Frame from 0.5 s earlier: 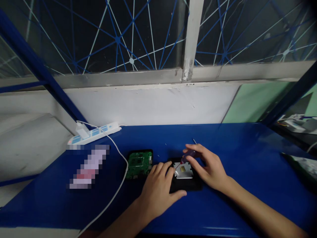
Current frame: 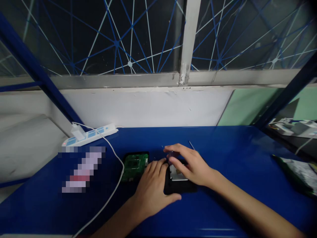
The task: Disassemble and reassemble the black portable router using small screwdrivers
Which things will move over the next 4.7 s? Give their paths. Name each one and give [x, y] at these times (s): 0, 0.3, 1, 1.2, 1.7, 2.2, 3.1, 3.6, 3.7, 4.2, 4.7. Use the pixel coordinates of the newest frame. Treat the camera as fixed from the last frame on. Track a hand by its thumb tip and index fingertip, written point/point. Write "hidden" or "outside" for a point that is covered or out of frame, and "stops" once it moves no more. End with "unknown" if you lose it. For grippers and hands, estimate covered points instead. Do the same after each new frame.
left hand: [179, 196]/[172, 166] [174, 201]/[178, 164] [178, 199]/[178, 165] [178, 200]/[178, 167] [177, 201]/[177, 167] stops
right hand: [172, 160]/[165, 149] [175, 155]/[168, 144] [175, 160]/[171, 146] [177, 159]/[171, 145] [176, 160]/[172, 146] [176, 158]/[172, 143] [176, 159]/[171, 143] [176, 161]/[169, 146] [178, 160]/[171, 143] [176, 161]/[171, 147] [177, 160]/[171, 146]

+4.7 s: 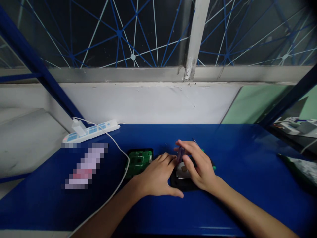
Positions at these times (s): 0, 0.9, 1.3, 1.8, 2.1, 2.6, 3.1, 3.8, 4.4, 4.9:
small screwdriver with translucent purple and red handle: [180, 155] [180, 154] [181, 155] [179, 155] [177, 155] [177, 154] [199, 141] [192, 145] [204, 151] [204, 151]
black router cover with silver metal plate: [184, 173] [183, 173] [183, 173] [183, 173] [183, 173] [181, 174] [186, 173] [184, 173] [188, 175] [204, 176]
left hand: [184, 201]/[183, 164] [184, 202]/[182, 163] [184, 201]/[183, 164] [184, 201]/[182, 164] [184, 200]/[182, 165] [184, 200]/[182, 165] [185, 201]/[181, 163] [185, 199]/[182, 164] [185, 202]/[182, 165] [204, 207]/[198, 175]
right hand: [183, 158]/[178, 144] [184, 157]/[180, 139] [179, 160]/[177, 147] [180, 158]/[177, 145] [181, 158]/[177, 144] [176, 159]/[174, 143] [199, 135]/[200, 125] [192, 145]/[191, 139] [205, 139]/[201, 136] [204, 140]/[201, 137]

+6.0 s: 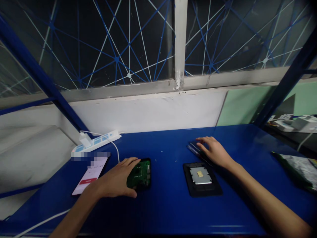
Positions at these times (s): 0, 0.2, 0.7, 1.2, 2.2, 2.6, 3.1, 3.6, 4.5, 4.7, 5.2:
green router circuit board: [139, 174] [144, 184] [174, 179] [174, 176] [173, 175] [173, 175] [172, 174] [173, 169] [174, 162] stops
black router base shell: [139, 176] [144, 186] [174, 180] [174, 177] [172, 177] [172, 178] [172, 179] [171, 184] stops
left hand: [135, 196]/[141, 160] [140, 213]/[147, 167] [179, 207]/[174, 161] [178, 201]/[175, 159] [172, 199]/[170, 162] [170, 198]/[169, 162] [170, 199]/[168, 158] [167, 188]/[166, 148] [170, 181]/[163, 147] stops
right hand: [198, 144]/[195, 141] [198, 144]/[195, 142] [196, 146]/[193, 143] [189, 159]/[187, 150] [189, 200]/[184, 172] [190, 183]/[178, 166] [189, 179]/[178, 157] [189, 173]/[182, 152] [184, 179]/[181, 146] stops

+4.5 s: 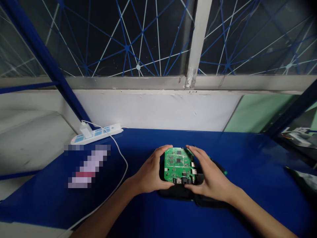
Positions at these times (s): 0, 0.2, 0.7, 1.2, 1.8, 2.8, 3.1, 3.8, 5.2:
left hand: [172, 184]/[169, 148] [173, 184]/[170, 148] [172, 184]/[171, 147] [173, 183]/[175, 150] [175, 183]/[179, 154] [179, 179]/[163, 143] [176, 181]/[169, 144] [175, 182]/[171, 147] [174, 180]/[184, 156]
right hand: [188, 184]/[189, 149] [188, 184]/[189, 149] [187, 184]/[189, 148] [185, 183]/[187, 148] [183, 198]/[187, 151] [186, 177]/[195, 141] [188, 179]/[192, 143] [189, 181]/[193, 143] [186, 181]/[188, 149]

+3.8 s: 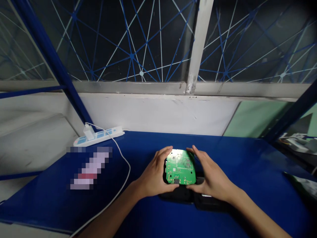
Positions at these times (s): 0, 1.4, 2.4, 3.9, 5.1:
left hand: [175, 185]/[172, 150] [175, 183]/[185, 159] [182, 199]/[167, 149] [175, 185]/[172, 150] [173, 193]/[172, 150]
right hand: [189, 184]/[193, 146] [187, 184]/[188, 152] [183, 193]/[186, 152] [190, 186]/[191, 149] [196, 180]/[190, 148]

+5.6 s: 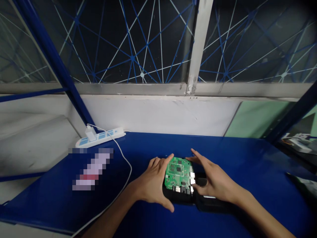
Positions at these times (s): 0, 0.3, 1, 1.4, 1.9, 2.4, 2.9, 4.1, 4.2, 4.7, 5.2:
black router cover with silver metal plate: [210, 196] [210, 196] [210, 196] [210, 196] [210, 196] [210, 196] [210, 196] [195, 164] [187, 162] [176, 163] [175, 164]
green router circuit board: [179, 175] [178, 181] [178, 184] [178, 184] [177, 185] [178, 186] [177, 186] [177, 191] stops
black router base shell: [178, 196] [178, 196] [178, 196] [178, 189] [177, 189] [178, 189] [177, 189] [177, 193] stops
left hand: [172, 213]/[173, 154] [174, 212]/[173, 155] [174, 210]/[174, 170] [174, 211]/[174, 168] [174, 211]/[174, 172] [174, 213]/[173, 177] [176, 216]/[173, 177] [181, 187]/[171, 142] [182, 189]/[174, 139] [177, 183]/[176, 142] [173, 183]/[174, 144]
right hand: [198, 183]/[191, 149] [198, 188]/[188, 153] [197, 190]/[186, 156] [198, 192]/[186, 157] [195, 189]/[185, 157] [193, 185]/[184, 157] [200, 182]/[194, 156] [199, 180]/[196, 139] [191, 178]/[189, 139] [180, 178]/[181, 146] [184, 184]/[184, 146]

